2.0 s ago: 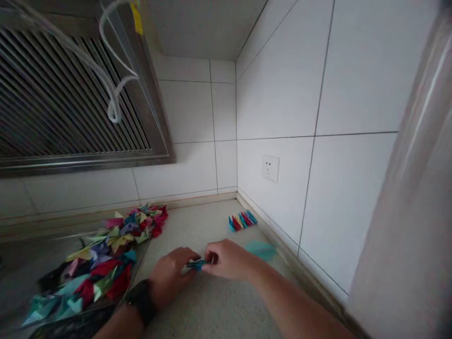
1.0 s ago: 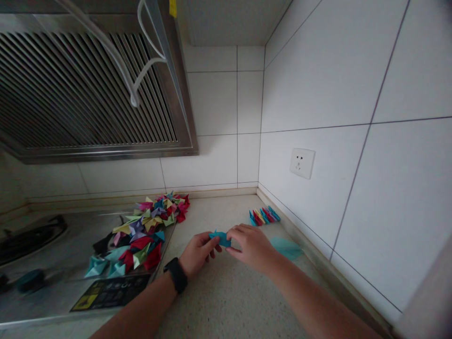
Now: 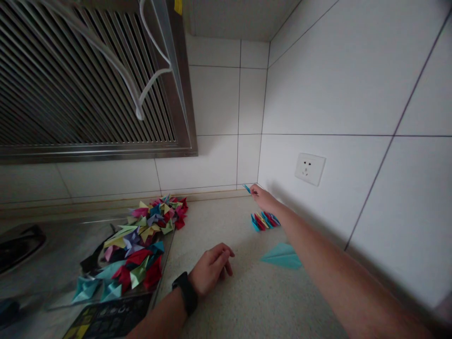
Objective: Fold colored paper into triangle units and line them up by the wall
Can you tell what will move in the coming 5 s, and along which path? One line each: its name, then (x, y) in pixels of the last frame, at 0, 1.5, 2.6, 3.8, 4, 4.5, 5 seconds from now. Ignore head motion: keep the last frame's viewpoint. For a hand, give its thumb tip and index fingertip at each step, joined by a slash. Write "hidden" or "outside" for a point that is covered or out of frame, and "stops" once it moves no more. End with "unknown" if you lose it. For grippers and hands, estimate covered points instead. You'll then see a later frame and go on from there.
small blue folded paper: (249, 189) (250, 199) (254, 201) stops
light teal folded paper: (282, 256) (282, 256) (282, 256) (275, 249) (275, 248) (282, 248) (282, 248)
left hand: (230, 250)/(235, 257) (234, 259)/(238, 269) (235, 260)/(237, 271) (236, 264)/(237, 273) (235, 264)/(237, 274) (237, 271)/(239, 276) (235, 280)/(238, 277)
right hand: (254, 195)/(251, 194) (250, 203)/(250, 201) (275, 239)/(272, 236) (288, 251)/(279, 244) (287, 250)/(277, 240) (255, 243)/(255, 244) (227, 255)/(224, 258)

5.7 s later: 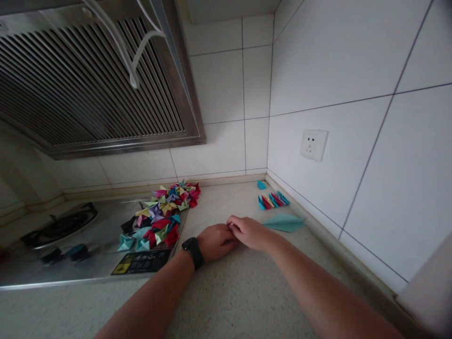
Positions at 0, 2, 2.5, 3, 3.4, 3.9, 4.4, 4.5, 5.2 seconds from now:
light green folded paper: hidden hidden (173, 184) (228, 222) (229, 224) (233, 227) (233, 228) (233, 228) (228, 224)
right hand: (232, 228)/(227, 228) (232, 239)/(229, 237) (232, 237)/(229, 235) (229, 227)/(230, 218) (231, 222)/(227, 219) (234, 215)/(230, 219) (237, 212)/(235, 214) (236, 213)/(235, 211) (232, 227)/(229, 215)

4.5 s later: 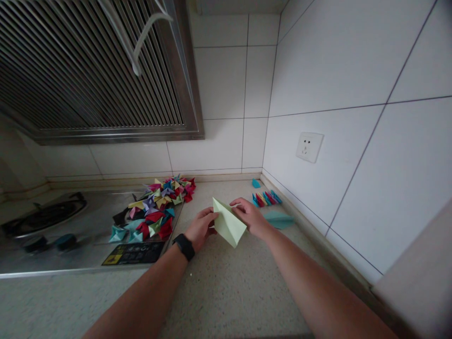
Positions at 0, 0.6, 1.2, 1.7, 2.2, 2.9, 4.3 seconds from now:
light green folded paper: (228, 223) (224, 219) (227, 224) (223, 219) (222, 217) (222, 216) (226, 212)
left hand: (218, 214)/(220, 213) (220, 210)/(223, 211) (223, 214)/(224, 210) (215, 208)/(214, 209) (209, 204)/(211, 207) (213, 205)/(215, 206) (215, 208)/(215, 205)
right hand: (232, 208)/(230, 207) (228, 221)/(225, 210) (228, 211)/(227, 214) (226, 215)/(223, 219) (228, 216)/(225, 222) (229, 213)/(225, 209) (239, 201)/(236, 200)

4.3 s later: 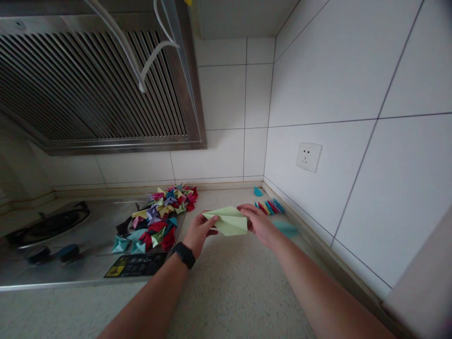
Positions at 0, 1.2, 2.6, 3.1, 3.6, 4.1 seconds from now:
light green folded paper: (229, 221) (259, 204) (273, 221) (275, 225) stops
left hand: (218, 217)/(217, 215) (221, 218)/(220, 212) (226, 228)/(231, 236) (227, 229)/(231, 238) stops
right hand: (242, 210)/(239, 209) (271, 198)/(268, 198) (282, 213)/(282, 217) (285, 213)/(285, 218) (285, 218)/(284, 221) (282, 216)/(282, 219)

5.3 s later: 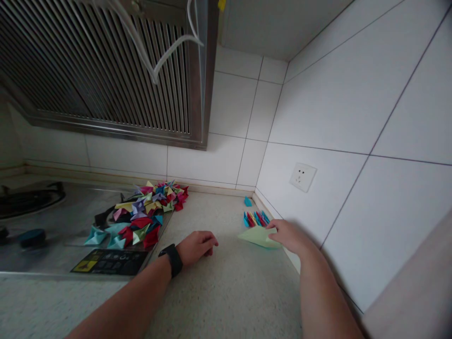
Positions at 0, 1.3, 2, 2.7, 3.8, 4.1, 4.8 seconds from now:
light green folded paper: (259, 236) (233, 232) (233, 231) (235, 232) (259, 241) (260, 241) (265, 239)
left hand: (217, 239)/(217, 246) (221, 236)/(224, 240) (219, 232)/(220, 236) (217, 232)/(218, 238) (223, 239)/(224, 245) (222, 240)/(224, 246) (216, 253)/(220, 249)
right hand: (270, 234)/(267, 229) (244, 229)/(240, 227) (247, 229)/(245, 229) (249, 230)/(247, 229) (271, 236)/(266, 234) (270, 234)/(264, 232) (212, 254)/(205, 232)

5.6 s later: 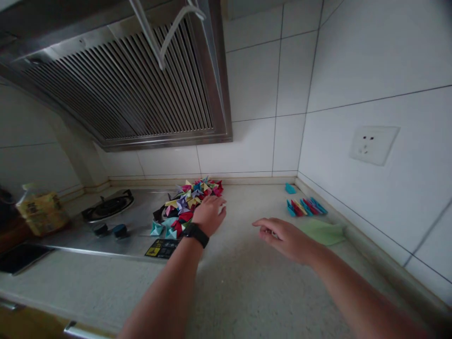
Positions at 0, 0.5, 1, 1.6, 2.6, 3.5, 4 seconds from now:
purple folded paper: (182, 204) hidden hidden (257, 230) (257, 224) stops
left hand: (224, 207)/(226, 204) (197, 205)/(192, 199) (204, 200)/(202, 189) (258, 239)/(261, 212) (257, 229)/(257, 226) (256, 235)/(256, 224) (256, 228)/(253, 227)
right hand: (259, 233)/(252, 225) (262, 238)/(259, 235) (262, 238)/(259, 237) (262, 237)/(259, 225) stops

